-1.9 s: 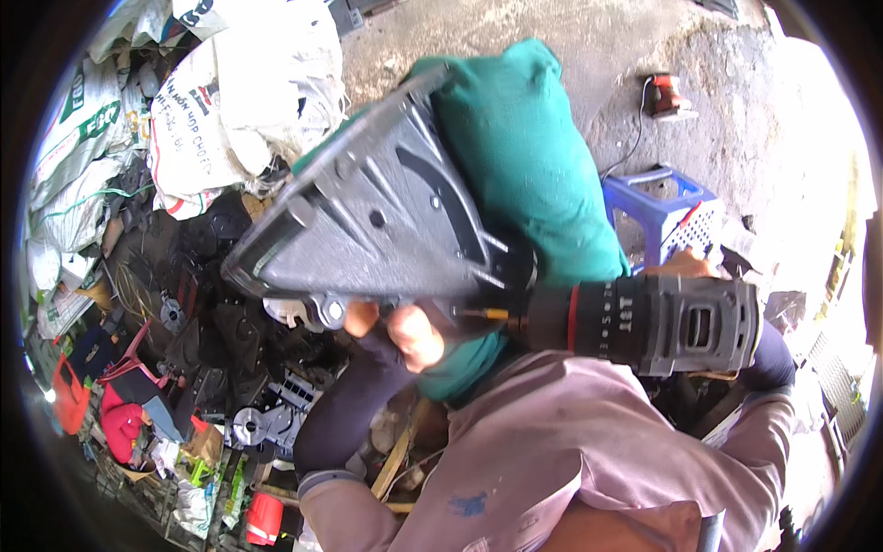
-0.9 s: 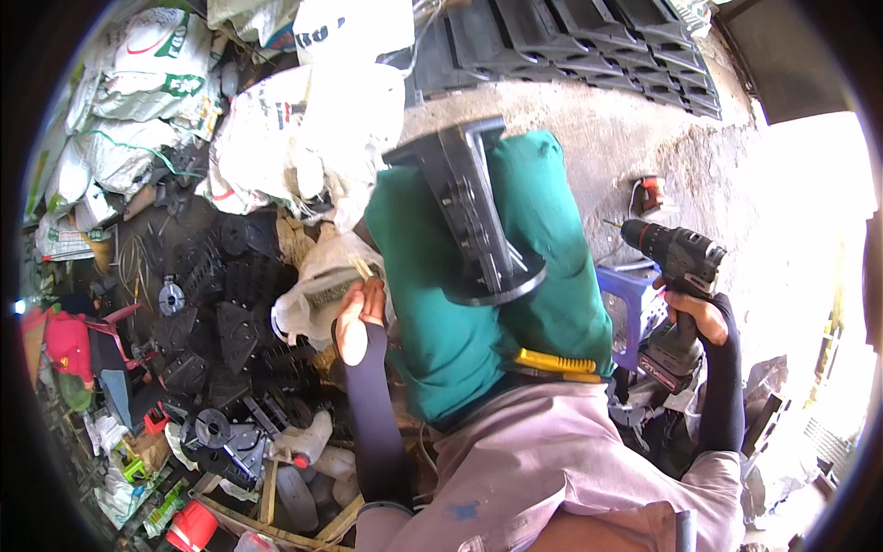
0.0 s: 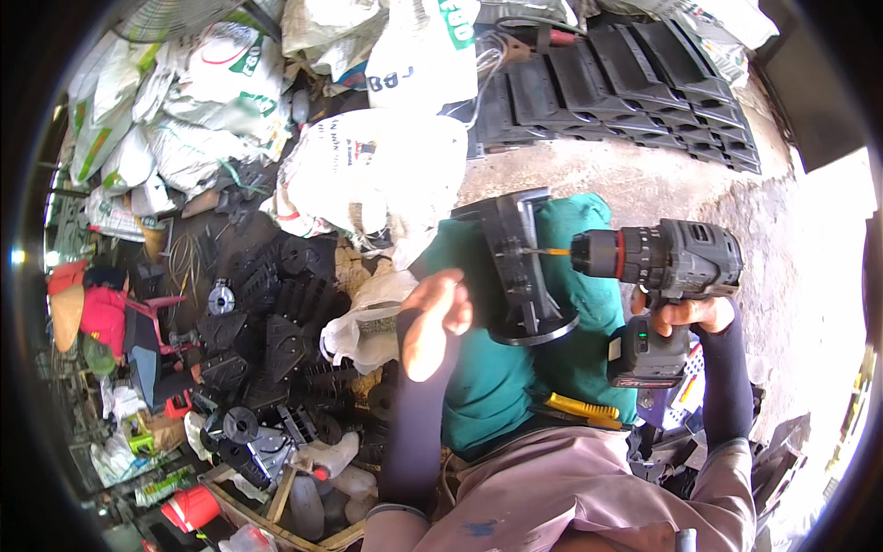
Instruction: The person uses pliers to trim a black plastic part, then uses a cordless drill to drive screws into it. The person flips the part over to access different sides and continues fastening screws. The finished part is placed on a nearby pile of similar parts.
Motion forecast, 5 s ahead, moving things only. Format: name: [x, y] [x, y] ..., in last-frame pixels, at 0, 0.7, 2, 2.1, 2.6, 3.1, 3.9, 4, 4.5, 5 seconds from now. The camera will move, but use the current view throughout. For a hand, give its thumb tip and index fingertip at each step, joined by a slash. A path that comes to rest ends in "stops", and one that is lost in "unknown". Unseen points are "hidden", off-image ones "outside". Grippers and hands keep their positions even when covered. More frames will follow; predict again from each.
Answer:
cordless drill: [662, 273] [667, 247] [668, 235] [669, 235] [668, 234] [666, 239] stops
left hand: [442, 282]/[456, 275] [501, 252]/[494, 250] [504, 248]/[500, 244] [504, 249]/[500, 245] [505, 249]/[501, 245] [504, 250]/[500, 245] [508, 254]/[504, 250] [506, 252]/[502, 247] [499, 247]/[486, 242] [542, 203]/[540, 192]
right hand: [663, 317]/[640, 271] [676, 274]/[659, 266] [666, 264]/[653, 258] [665, 265]/[655, 259] [670, 260]/[661, 266] [674, 267]/[651, 243] [670, 274]/[653, 270] [671, 276]/[652, 269] [670, 267]/[649, 259] [672, 268]/[657, 272]

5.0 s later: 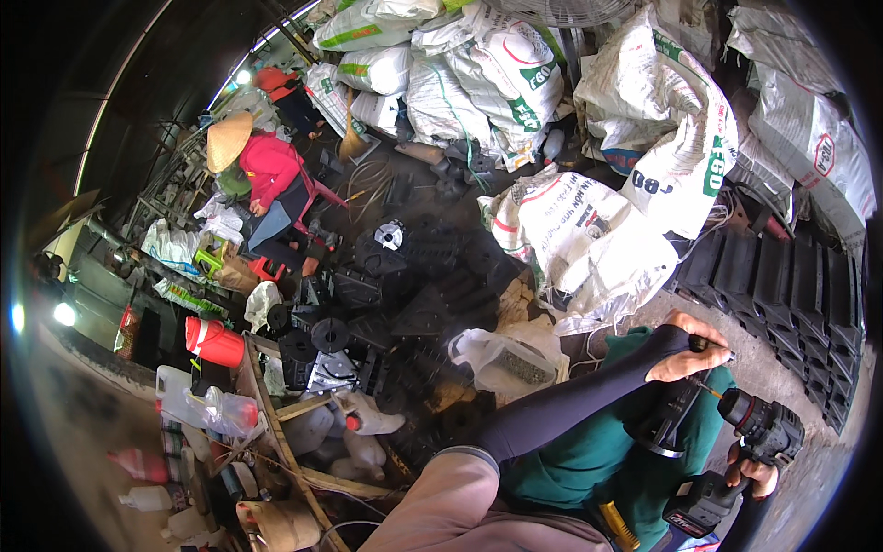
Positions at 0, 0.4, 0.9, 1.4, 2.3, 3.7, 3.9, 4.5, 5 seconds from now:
black triangular plastic part: [676, 400] [671, 402] [692, 391] [697, 388] [690, 393] [599, 404] [569, 394] [477, 398] [467, 368]
cordless drill: [755, 442] [750, 456] [742, 459] [741, 455] [748, 465] [699, 480] [707, 480] stops
left hand: [722, 359]/[721, 351] [718, 362]/[720, 351] [706, 352]/[712, 343] [704, 349]/[709, 342] [696, 353]/[684, 309] [572, 415]/[583, 395] [547, 419]/[555, 400] [440, 427]/[445, 414] [445, 404]/[454, 394]
right hand: [748, 461]/[736, 459] [728, 477]/[727, 469] [727, 479]/[716, 463] [717, 483]/[716, 462] [724, 490]/[721, 471] [670, 466]/[674, 466] [665, 474]/[668, 474] [716, 478]/[724, 469] [608, 495]/[622, 468]

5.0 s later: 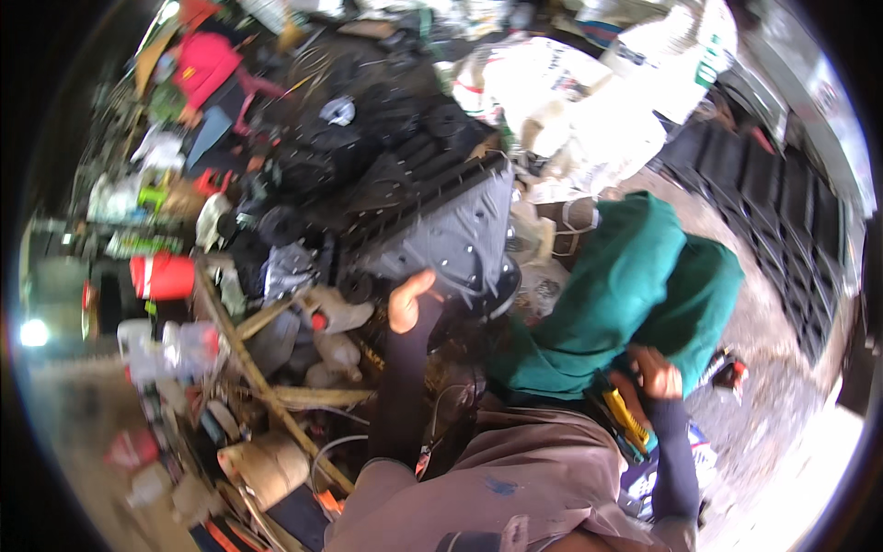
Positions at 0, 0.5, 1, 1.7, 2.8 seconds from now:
black triangular plastic part: [441, 235] [284, 218] hidden hidden hidden
yellow utility knife: [621, 411] [613, 403] [682, 429] [708, 471] [675, 469]
pliers with orange and black handles: [611, 421] [637, 419] [664, 416] [695, 461] [686, 455]
left hand: [420, 280]/[428, 268] [251, 213]/[261, 202] [350, 167]/[350, 166] [437, 192]/[432, 190] [599, 319]/[601, 297]
right hand: [615, 382]/[629, 351] [607, 419]/[622, 401] [667, 426]/[678, 408] [703, 468]/[708, 464] [711, 444]/[716, 450]

